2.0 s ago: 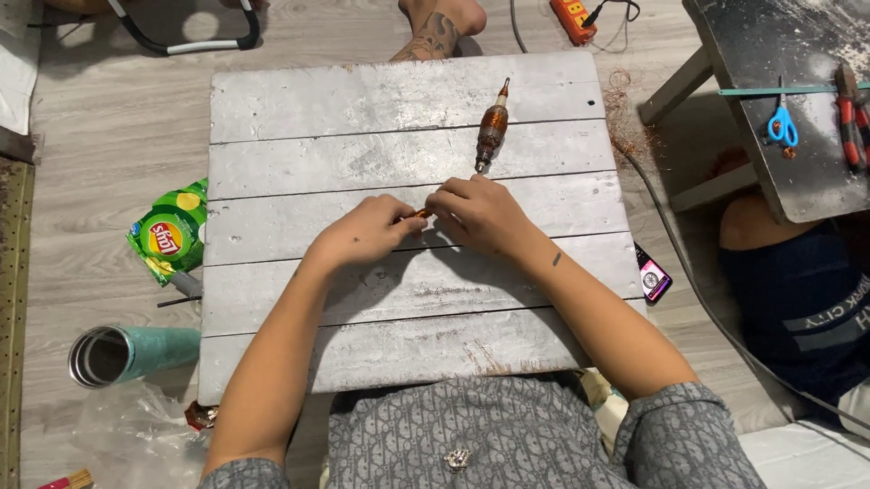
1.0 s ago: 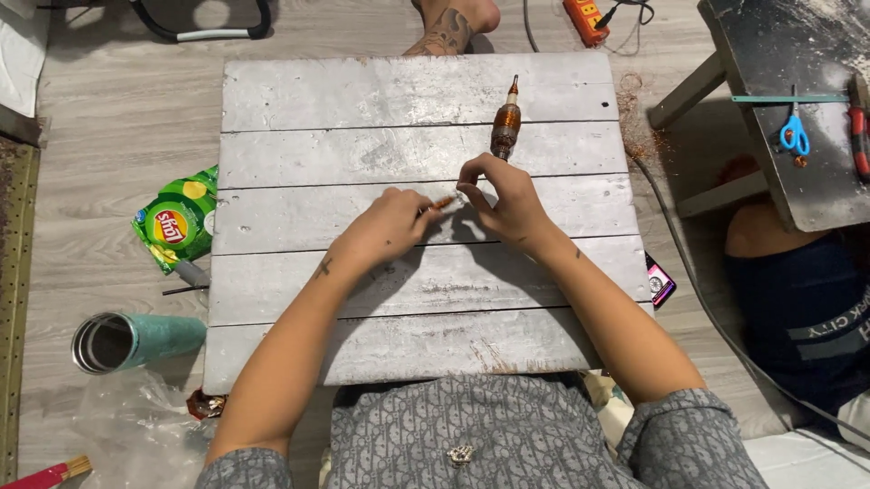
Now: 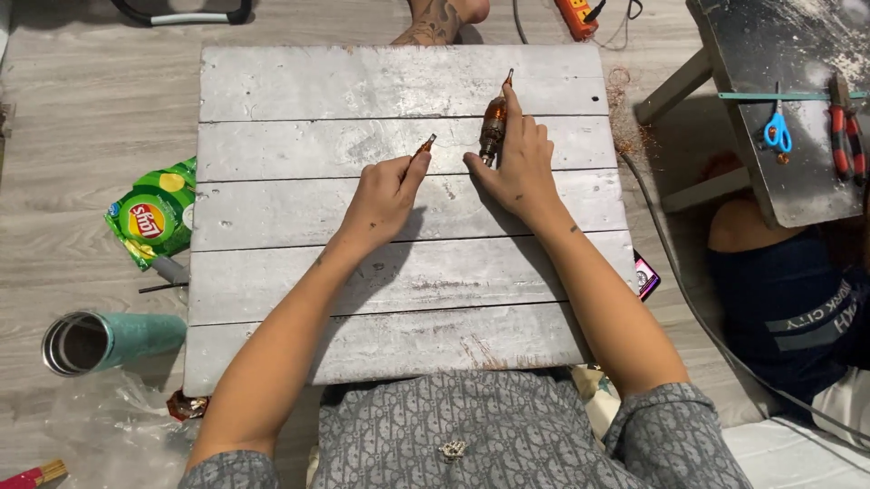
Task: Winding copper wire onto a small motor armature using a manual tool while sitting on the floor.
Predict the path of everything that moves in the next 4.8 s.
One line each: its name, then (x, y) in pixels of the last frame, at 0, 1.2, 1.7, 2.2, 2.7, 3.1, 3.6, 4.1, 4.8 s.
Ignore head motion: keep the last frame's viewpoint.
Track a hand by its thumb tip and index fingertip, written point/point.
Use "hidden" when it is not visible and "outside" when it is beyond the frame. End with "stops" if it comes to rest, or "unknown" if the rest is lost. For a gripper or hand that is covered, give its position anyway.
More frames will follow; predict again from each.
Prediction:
small motor armature with copper windings: (493, 125) (498, 112) (501, 117) (510, 116) (534, 118) (550, 126) (573, 127) (583, 128) (527, 133)
thin winding rod wrapped in copper wire: (420, 151) (425, 160) (422, 156) (424, 160) (412, 156) (401, 145) (393, 143) (381, 138) (229, 76)
left hand: (427, 154)/(409, 200) (444, 154)/(411, 206) (440, 153)/(411, 206) (444, 156)/(411, 206) (433, 152)/(404, 204) (421, 143)/(390, 197) (413, 141)/(385, 195) (400, 135)/(377, 188) (238, 75)/(253, 146)
right hand: (467, 157)/(508, 86) (456, 166)/(466, 155) (496, 153)/(519, 94) (514, 149)/(510, 112) (530, 154)/(523, 142) (581, 132)/(553, 114) (553, 127)/(579, 113) (559, 140)/(580, 118) (535, 133)/(530, 105)

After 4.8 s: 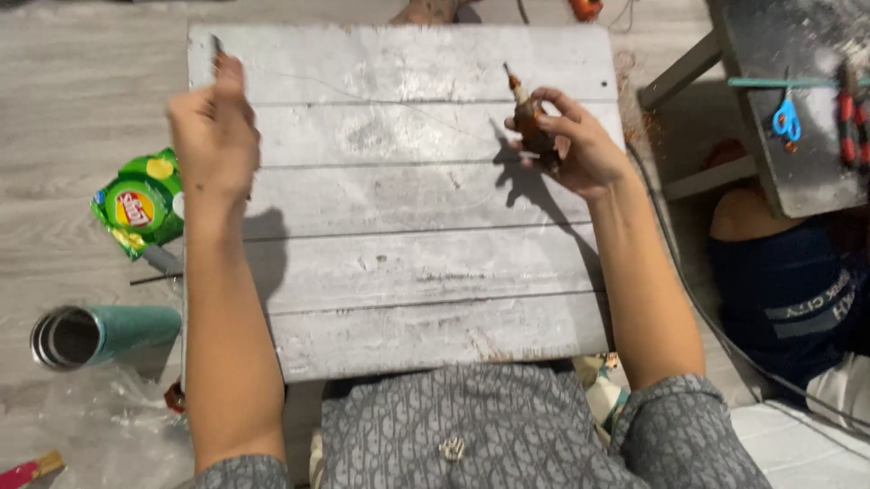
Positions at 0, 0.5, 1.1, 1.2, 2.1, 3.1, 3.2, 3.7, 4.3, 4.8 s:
small motor armature with copper windings: (533, 122) (526, 124) (498, 146) (493, 147) (506, 133) stops
thin winding rod wrapped in copper wire: (219, 62) (223, 87) (385, 158) (423, 180) (432, 204) (417, 179) (416, 176) (421, 183) (416, 176) (423, 193)
left hand: (228, 61)/(246, 138) (248, 81)/(229, 154) (411, 169)/(365, 175) (435, 196)/(398, 184) (443, 222)/(407, 223) (410, 179)/(403, 221) (409, 183)/(391, 222) (405, 188)/(401, 223) (397, 187)/(406, 211) (415, 202)/(406, 232)
right hand: (542, 123)/(536, 93) (514, 141)/(535, 105) (498, 169)/(498, 122) (481, 162)/(473, 108) (455, 195)/(459, 202) (449, 203)/(435, 205) (452, 203)/(435, 202) (442, 215)/(432, 218) (452, 212)/(438, 215) (445, 208)/(427, 215)

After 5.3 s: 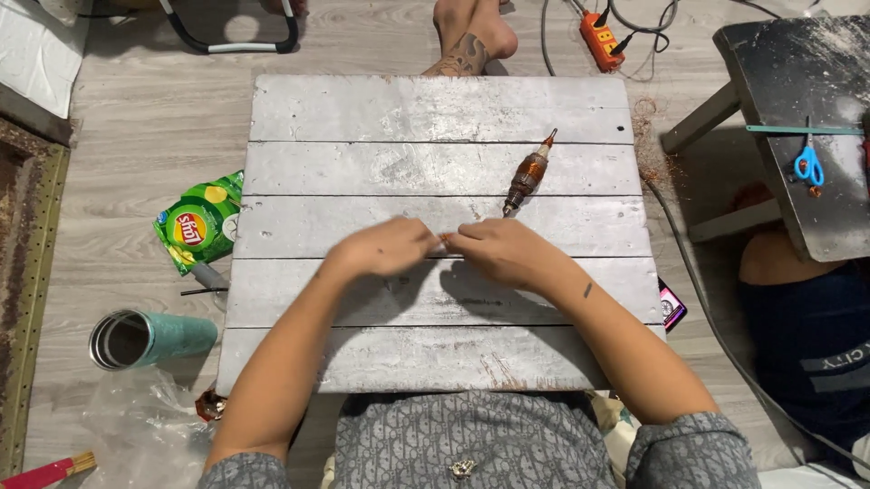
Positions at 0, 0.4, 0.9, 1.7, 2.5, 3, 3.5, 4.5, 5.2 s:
thin winding rod wrapped in copper wire: (443, 239) (450, 262) (432, 205) (452, 233) (427, 201) (435, 197) (423, 174) (420, 177) (430, 182)
left hand: (428, 242)/(419, 267) (436, 265)/(416, 291) (418, 208)/(415, 239) (440, 232)/(425, 265) (419, 207)/(417, 237) (441, 202)/(433, 231) (432, 180)/(426, 208) (437, 195)/(434, 201) (452, 205)/(449, 207)
right hand: (460, 238)/(456, 245) (459, 230)/(457, 237) (453, 232)/(453, 238) (468, 220)/(470, 230) (456, 230)/(460, 236) (457, 231)/(450, 232) (468, 205)/(457, 188) (460, 208)/(473, 206) (458, 198)/(476, 212)

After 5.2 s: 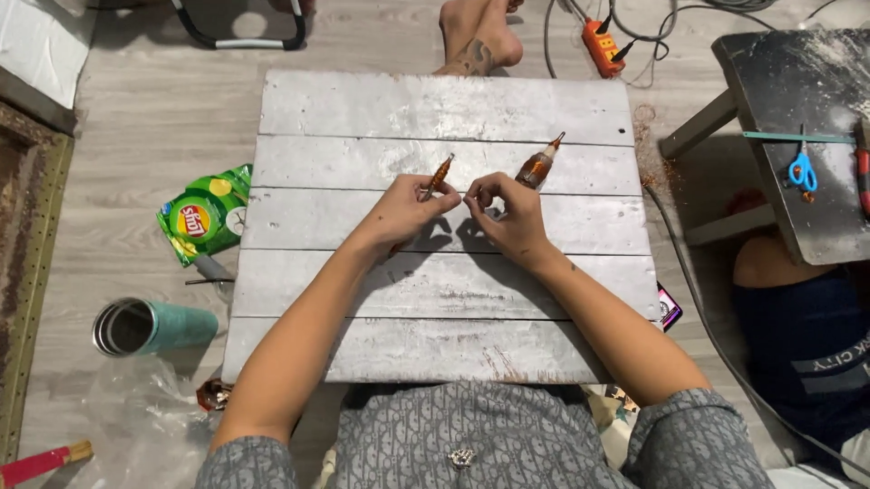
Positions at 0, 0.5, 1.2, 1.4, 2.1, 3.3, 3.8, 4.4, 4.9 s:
thin winding rod wrapped in copper wire: (438, 175) (433, 174) (435, 174) (423, 165) (419, 160) (453, 225) (448, 207) (468, 259) (447, 189)
left hand: (459, 198)/(455, 201) (452, 198)/(448, 200) (453, 193)/(450, 200) (442, 185)/(441, 190) (415, 161)/(424, 178) (448, 231)/(447, 241) (439, 213)/(440, 223) (461, 259)/(455, 275) (437, 196)/(440, 215)
right hand: (465, 192)/(483, 205) (470, 193)/(487, 202) (463, 207)/(481, 227) (463, 213)/(475, 227) (471, 204)/(461, 200) (468, 226)/(453, 231) (477, 227)/(464, 224) (474, 221)/(480, 228) (470, 221)/(470, 229)

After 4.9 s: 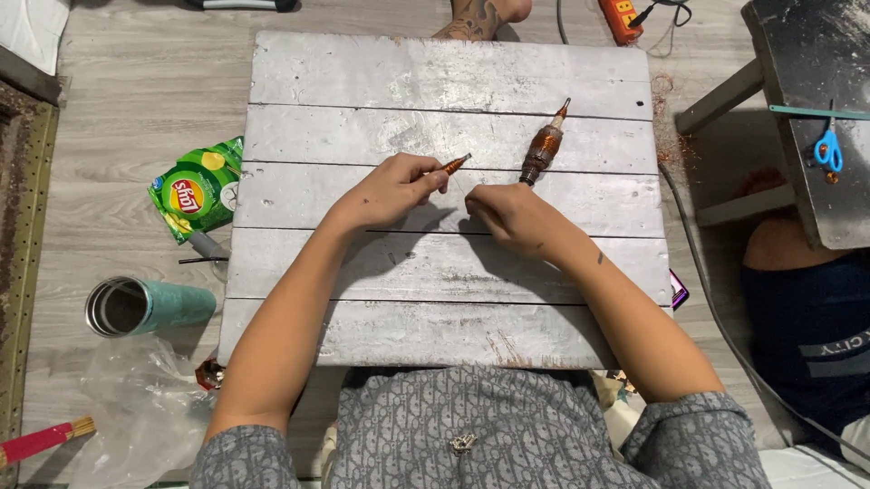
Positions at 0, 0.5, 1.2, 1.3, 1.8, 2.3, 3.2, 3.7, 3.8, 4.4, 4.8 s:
thin winding rod wrapped in copper wire: (450, 167) (442, 137) (458, 165) (463, 174) (464, 218) (470, 206) (470, 169) (482, 203) (478, 192) (464, 180) (464, 174)
left hand: (439, 175)/(443, 195) (444, 141)/(443, 170) (469, 169)/(455, 194) (475, 178)/(458, 203) (474, 230)/(461, 233) (473, 211)/(462, 229) (480, 178)/(467, 202) (486, 209)/(467, 213) (478, 200)/(460, 204) (468, 177)/(467, 191) (472, 176)/(467, 191)
right hand: (475, 202)/(474, 210) (482, 189)/(478, 199) (472, 189)/(468, 199) (472, 189)/(475, 207) (483, 189)/(485, 192) (480, 192)/(476, 185) (492, 174)/(484, 170) (496, 171)/(491, 171) (494, 172)/(489, 172) (484, 188)/(480, 182) (488, 194)/(483, 187)

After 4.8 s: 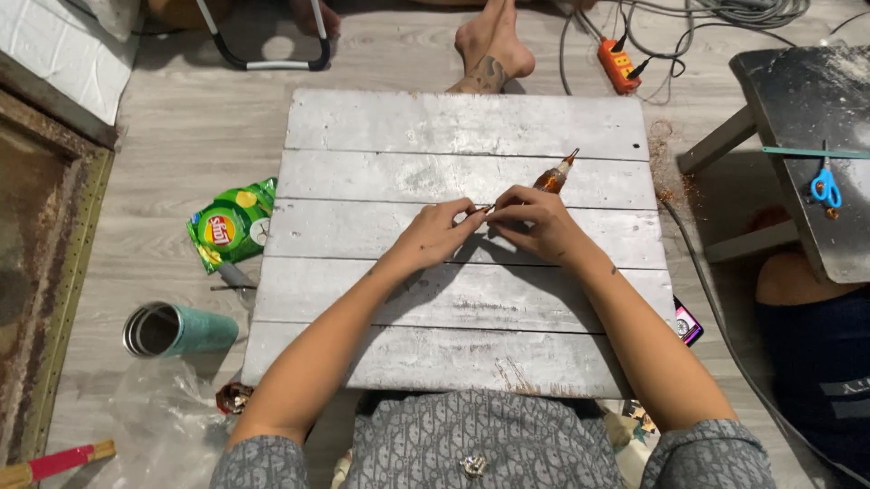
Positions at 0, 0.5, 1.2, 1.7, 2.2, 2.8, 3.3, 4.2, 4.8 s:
small motor armature with copper windings: (549, 183) (549, 183) (549, 183) (546, 191) (545, 190) (537, 204) (534, 205) (521, 207) (528, 197)
thin winding rod wrapped in copper wire: (473, 211) (491, 240) (495, 248) (491, 214) (485, 219) (482, 209) (478, 206) (445, 176) (459, 191)
left hand: (481, 212)/(476, 226) (495, 243)/(495, 244) (487, 252)/(492, 239) (478, 223)/(479, 213) (494, 221)/(478, 238) (492, 210)/(469, 222) (488, 210)/(465, 219) (461, 176)/(437, 201) (473, 195)/(446, 205)
right hand: (496, 228)/(490, 222) (506, 223)/(505, 223) (504, 229)/(504, 227) (503, 224)/(503, 221) (504, 230)/(501, 224) (555, 216)/(521, 186) (550, 219)/(528, 184) (520, 219)/(510, 193) (526, 212)/(528, 182)

